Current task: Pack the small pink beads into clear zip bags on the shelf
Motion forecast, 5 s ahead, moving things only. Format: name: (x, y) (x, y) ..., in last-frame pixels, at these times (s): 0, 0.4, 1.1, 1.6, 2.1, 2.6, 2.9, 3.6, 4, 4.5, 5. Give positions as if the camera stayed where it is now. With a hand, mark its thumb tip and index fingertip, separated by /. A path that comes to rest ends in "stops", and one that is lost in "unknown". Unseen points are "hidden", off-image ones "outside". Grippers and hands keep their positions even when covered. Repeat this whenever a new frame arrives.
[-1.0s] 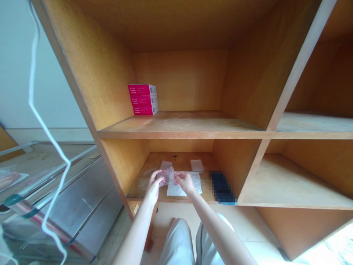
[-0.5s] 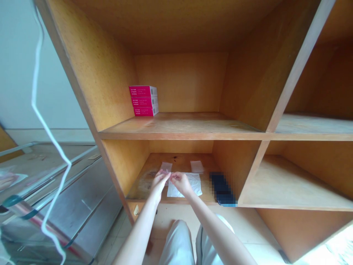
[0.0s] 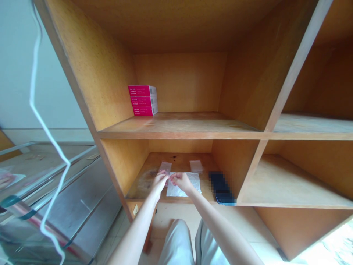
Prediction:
small clear zip bag: (168, 177) (169, 176) (170, 169) (170, 167) (171, 168) (171, 168) (171, 169) (170, 169) (170, 172) stops
left hand: (170, 175)/(171, 179) (169, 175)/(171, 179) (170, 165)/(171, 168) (172, 164)/(173, 165) (173, 165)/(174, 167) (172, 166)/(173, 170) (170, 169)/(171, 172) (169, 170)/(170, 174) (167, 170)/(167, 169) (165, 175)/(163, 171) (165, 175)/(163, 170)
right hand: (173, 179)/(171, 183) (173, 178)/(173, 181) (173, 167)/(172, 171) (174, 165)/(173, 168) (174, 167)/(174, 170) (174, 170)/(174, 171) (174, 170)/(174, 172) (178, 169)/(174, 170) (177, 170)/(174, 170) (176, 170)/(175, 172) (175, 172)/(172, 169)

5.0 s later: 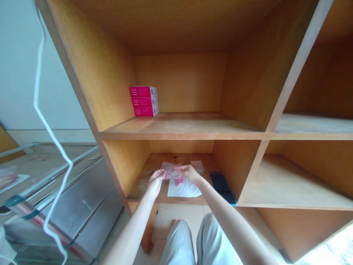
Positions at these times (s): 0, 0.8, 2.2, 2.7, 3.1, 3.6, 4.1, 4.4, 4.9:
small clear zip bag: (170, 173) (169, 174) (171, 175) (172, 174) (174, 174) (176, 174) (177, 173) stops
left hand: (166, 175)/(164, 171) (175, 178)/(175, 169) (171, 178)/(170, 171) (173, 178)/(171, 171) (177, 178)/(175, 172) (182, 178)/(178, 172) (183, 178)/(181, 173) (183, 177)/(181, 171) (184, 176)/(181, 170)
right hand: (176, 172)/(173, 169) (174, 170)/(173, 172) (190, 165)/(184, 164) (189, 167)/(182, 166) stops

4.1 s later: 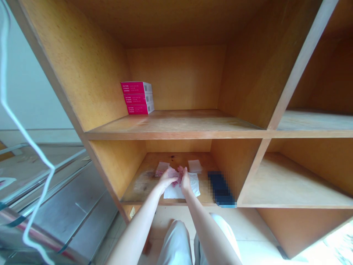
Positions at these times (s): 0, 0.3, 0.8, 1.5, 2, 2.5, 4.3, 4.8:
small clear zip bag: (174, 174) (174, 173) (175, 172) (177, 173) (178, 172) (178, 172) (160, 173) (160, 174)
left hand: (180, 179)/(178, 174) (180, 178)/(177, 171) (180, 177)/(178, 170) (182, 178)/(180, 170) (182, 174)/(182, 172) (182, 173)/(181, 171) (165, 173)/(164, 171) (164, 174)/(163, 172)

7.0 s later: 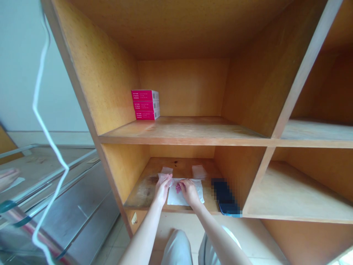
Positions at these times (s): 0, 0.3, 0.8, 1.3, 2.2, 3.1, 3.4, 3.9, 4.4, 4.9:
small clear zip bag: (165, 178) (171, 175) (174, 175) (177, 176) (179, 189) (181, 192) (180, 193) (181, 192) (179, 186) (198, 168)
left hand: (169, 178)/(168, 175) (174, 175)/(174, 170) (178, 177)/(174, 167) (174, 181)/(173, 173) (177, 180)/(177, 179) (181, 183)/(181, 186) (181, 183)/(180, 186) (178, 183)/(178, 185) (176, 178)/(176, 178) (166, 182)/(165, 181)
right hand: (182, 184)/(178, 185) (183, 178)/(181, 180) (182, 176)/(184, 174) (186, 173)/(188, 169) (184, 181)/(184, 185) (181, 184)/(183, 187) (181, 183)/(182, 187) (185, 182)/(182, 187) (185, 186)/(183, 180) (196, 166)/(198, 162)

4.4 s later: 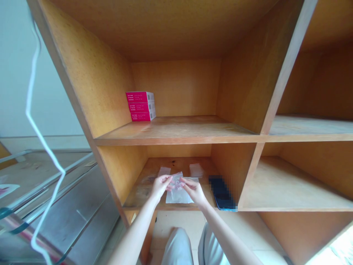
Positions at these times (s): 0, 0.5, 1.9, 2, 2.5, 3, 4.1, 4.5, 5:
small clear zip bag: (176, 184) (194, 166) (195, 169) stops
small clear zip bag: (164, 172) (164, 172) (164, 172) (164, 172) (164, 172) (165, 172) (166, 175) (169, 181) (165, 182)
left hand: (173, 177)/(173, 177) (164, 182)/(163, 180) (163, 183)/(163, 182) (163, 184)/(163, 182) (164, 178)/(163, 172) (166, 178)/(168, 178) (158, 172)/(157, 173) (162, 181)/(159, 179) (166, 184)/(167, 184)
right hand: (182, 185)/(180, 178) (193, 165)/(195, 160) (193, 169)/(190, 164) (192, 173)/(190, 169) (192, 182)/(189, 179) (192, 182)/(189, 179) (189, 179)/(187, 177) (175, 179)/(175, 182) (171, 182)/(169, 182)

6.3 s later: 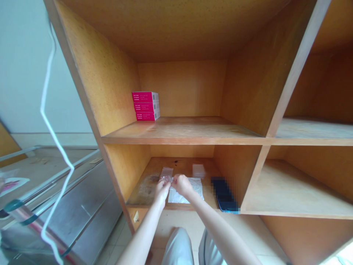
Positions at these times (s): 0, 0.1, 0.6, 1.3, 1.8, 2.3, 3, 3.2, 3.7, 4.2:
small clear zip bag: (169, 181) (169, 181) (170, 181) (171, 175) (170, 172) (169, 176) (169, 176) (166, 175) (169, 178) (174, 179)
left hand: (170, 182)/(169, 188) (170, 182)/(169, 188) (171, 181)/(170, 184) (165, 180)/(166, 173) (163, 176)/(162, 168) (175, 182)/(175, 172) (173, 177)/(172, 169) (170, 178)/(169, 170) (172, 182)/(172, 174) (177, 183)/(176, 176)
right hand: (175, 183)/(174, 186) (176, 182)/(174, 185) (178, 180)/(176, 178) (174, 173)/(175, 173) (174, 174)/(172, 172) (172, 173)/(171, 174) (174, 175)/(173, 177) (179, 171)/(177, 174) (192, 171)/(186, 168) (191, 173)/(184, 171)

